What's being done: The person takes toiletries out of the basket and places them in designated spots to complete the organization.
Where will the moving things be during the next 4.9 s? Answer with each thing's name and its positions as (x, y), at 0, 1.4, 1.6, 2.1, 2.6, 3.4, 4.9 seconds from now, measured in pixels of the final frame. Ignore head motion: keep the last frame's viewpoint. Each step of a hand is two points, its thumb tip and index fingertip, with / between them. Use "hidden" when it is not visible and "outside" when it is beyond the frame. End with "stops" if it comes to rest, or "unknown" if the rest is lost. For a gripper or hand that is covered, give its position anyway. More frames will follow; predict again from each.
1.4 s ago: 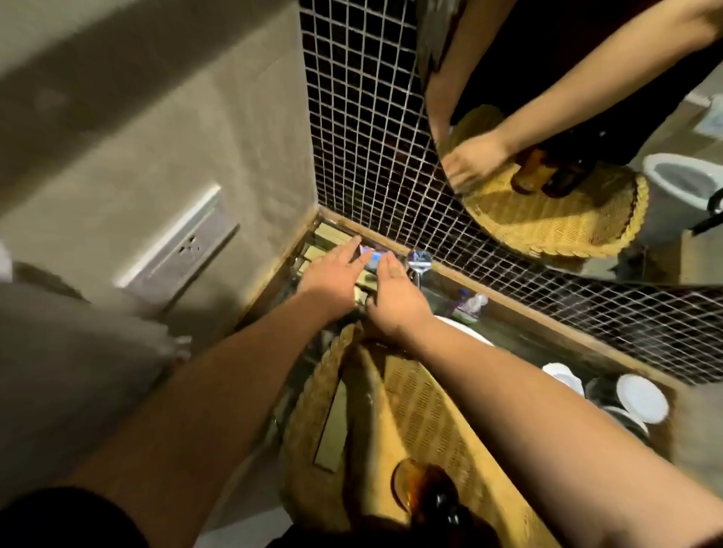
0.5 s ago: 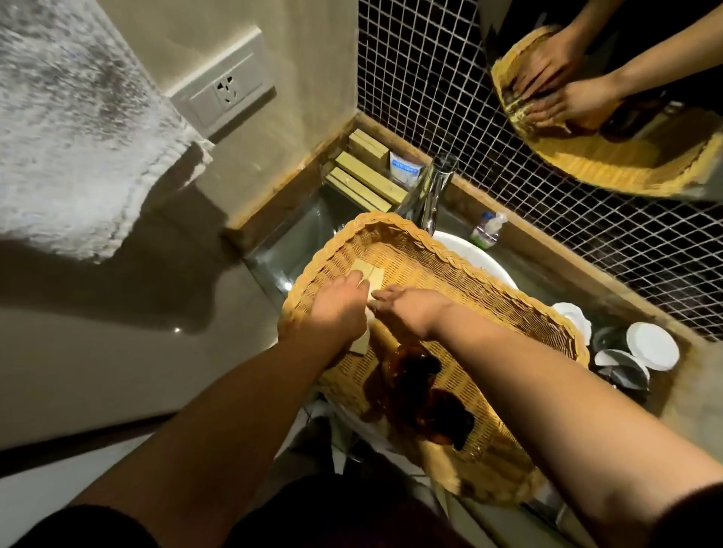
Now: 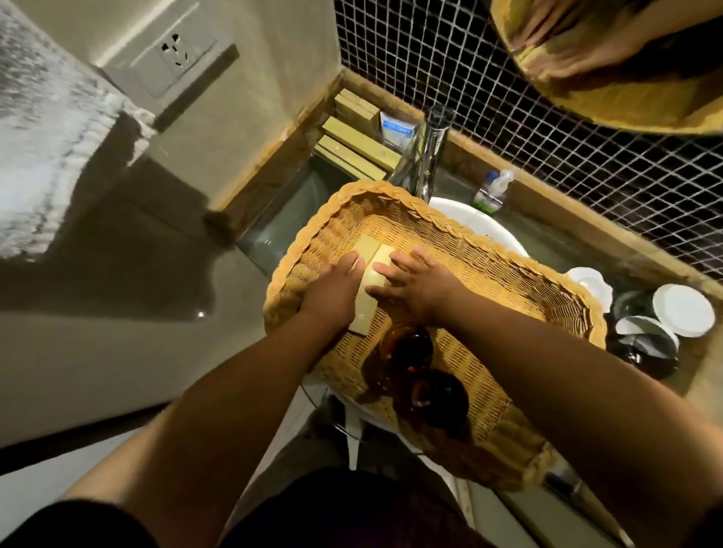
pale yellow toiletry box: (357, 262) (402, 259) (413, 264) (432, 273) (436, 193) (345, 127) (359, 151)
pale yellow toiletry box: (371, 290) (437, 304) (462, 300) (484, 311) (532, 237) (486, 150) (455, 141)
left hand: (354, 297)/(362, 257) (382, 287)/(412, 260) (403, 283)/(423, 266) (421, 288)/(439, 270) (429, 218)/(458, 190) (332, 141)/(369, 118) (341, 163)/(376, 150)
right hand: (386, 311)/(365, 283) (454, 309)/(442, 280) (475, 324)/(467, 277) (477, 337)/(469, 292) (524, 257)/(498, 208) (495, 174)/(462, 113) (464, 166)/(442, 97)

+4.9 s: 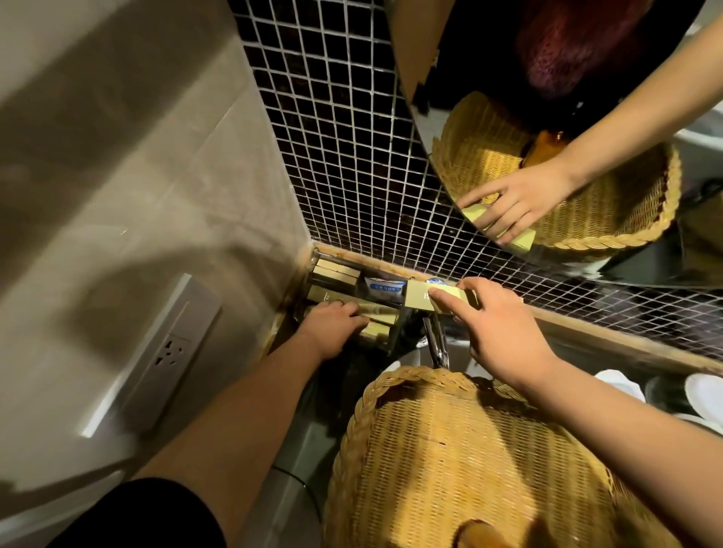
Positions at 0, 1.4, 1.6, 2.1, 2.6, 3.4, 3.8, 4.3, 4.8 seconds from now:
pale yellow toiletry box: (450, 298) (382, 295) (355, 294) (337, 306) (338, 306) (347, 312) stops
left hand: (339, 339)/(369, 314) (323, 392)/(334, 357) (320, 394)/(329, 361) (311, 393)/(318, 365) (317, 385)/(327, 361) (334, 362)/(340, 328) (342, 358)/(352, 309) (365, 364)/(383, 329) (358, 357)/(388, 330)
right hand: (477, 336)/(438, 284) (399, 326)/(379, 295) (362, 322)/(346, 296) (342, 329)/(329, 308) (348, 336)/(332, 311) (388, 344)/(380, 341) (374, 351)/(370, 347) (350, 400)/(375, 335) (409, 419)/(427, 355)

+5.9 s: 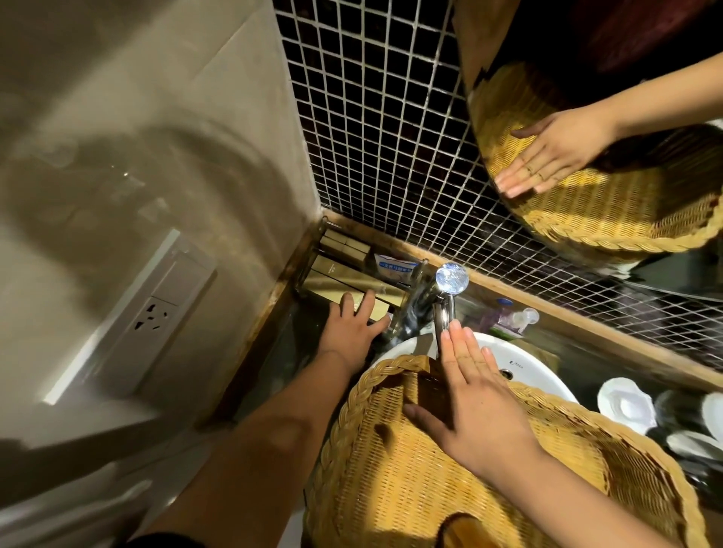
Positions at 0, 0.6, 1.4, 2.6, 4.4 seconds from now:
left hand: (365, 354)/(386, 311) (356, 333)/(361, 291) (597, 451)/(585, 366) unknown
right hand: (408, 405)/(452, 327) (413, 436)/(460, 329) outside unknown

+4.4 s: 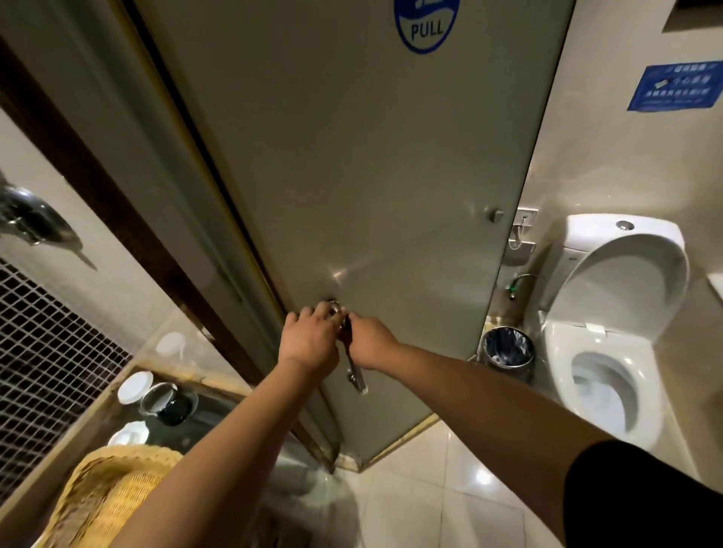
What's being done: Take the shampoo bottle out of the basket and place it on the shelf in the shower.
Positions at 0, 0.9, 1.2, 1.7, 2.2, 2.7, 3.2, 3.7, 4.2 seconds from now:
frosted glass shower door: (378, 215) (550, 341) (698, 363) outside outside (579, 231) stops
left hand: (331, 341)/(344, 303) (546, 495)/(546, 467) (588, 527)/(686, 521) (611, 470)/(716, 448) (645, 425)/outside (607, 373)/(647, 329) (344, 337)/(323, 315) outside outside
right hand: (341, 337)/(346, 326) (533, 436)/(525, 450) (656, 495)/(670, 456) (647, 525)/(709, 489) outside (649, 432)/(688, 375) (409, 348)/(420, 298) (127, 468)/(96, 404) outside/(100, 499)

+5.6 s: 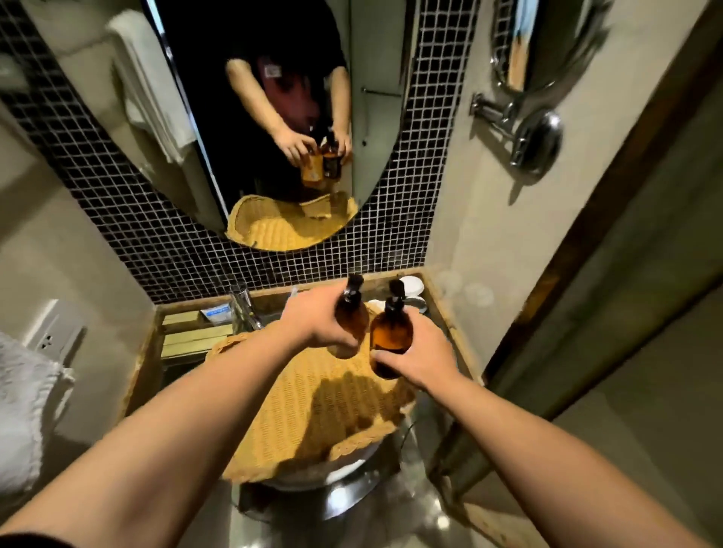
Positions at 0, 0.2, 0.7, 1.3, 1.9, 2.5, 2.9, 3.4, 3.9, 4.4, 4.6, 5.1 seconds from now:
amber pump bottle with yellow label: (349, 324) (414, 292) (696, 397) outside outside outside outside (643, 139) (613, 145) (597, 152) (590, 153) (613, 149)
dark brown pump bottle: (391, 338) (461, 312) outside outside outside outside outside (697, 132) (651, 137) (637, 144) (633, 145) (649, 146)
left hand: (362, 344)/(354, 301) (432, 311)/(430, 268) (690, 446)/(716, 371) outside outside outside outside (659, 145)/(633, 118) (627, 151)/(607, 134) (615, 155)/(588, 134) (609, 156)/(582, 139) (624, 165)/(626, 129)
right hand: (370, 353)/(396, 311) (433, 317)/(464, 288) (716, 435)/outside outside outside outside outside (670, 147)/(688, 113) (629, 152)/(639, 120) (619, 156)/(624, 128) (617, 158)/(622, 128) (631, 180)/(646, 131)

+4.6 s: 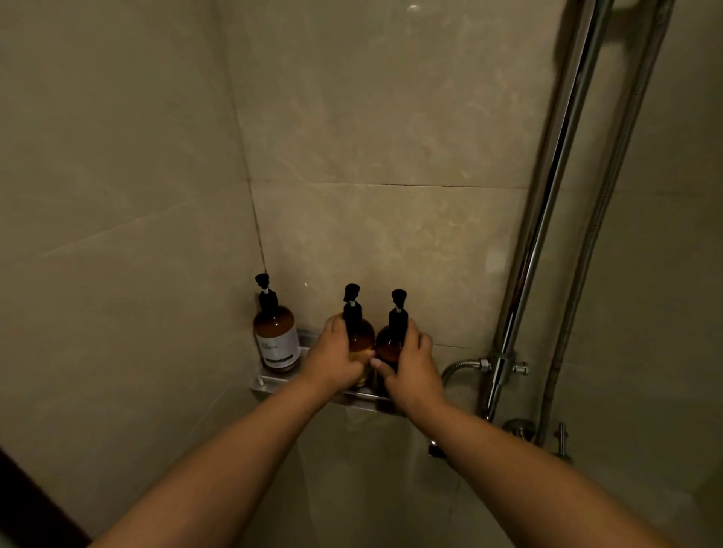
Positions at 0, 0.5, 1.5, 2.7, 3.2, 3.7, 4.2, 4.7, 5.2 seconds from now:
amber pump bottle with yellow label: (355, 340) (354, 346) (313, 340) stops
dark brown pump bottle: (393, 347) (394, 355) (347, 343) stops
left hand: (372, 352)/(349, 319) (372, 372)/(365, 324) (312, 371)/(327, 313) (293, 354)/(287, 317) (279, 332)/(284, 300) (279, 329)/(288, 312) (294, 383)/(286, 324) (286, 391)/(304, 334) (288, 396)/(305, 343)
right hand: (372, 359)/(407, 317) (396, 396)/(386, 334) (350, 378)/(338, 317) (360, 375)/(339, 319) (365, 382)/(339, 317) (363, 381)/(340, 318) (330, 390)/(340, 333) (337, 389)/(342, 332) (342, 391)/(343, 333)

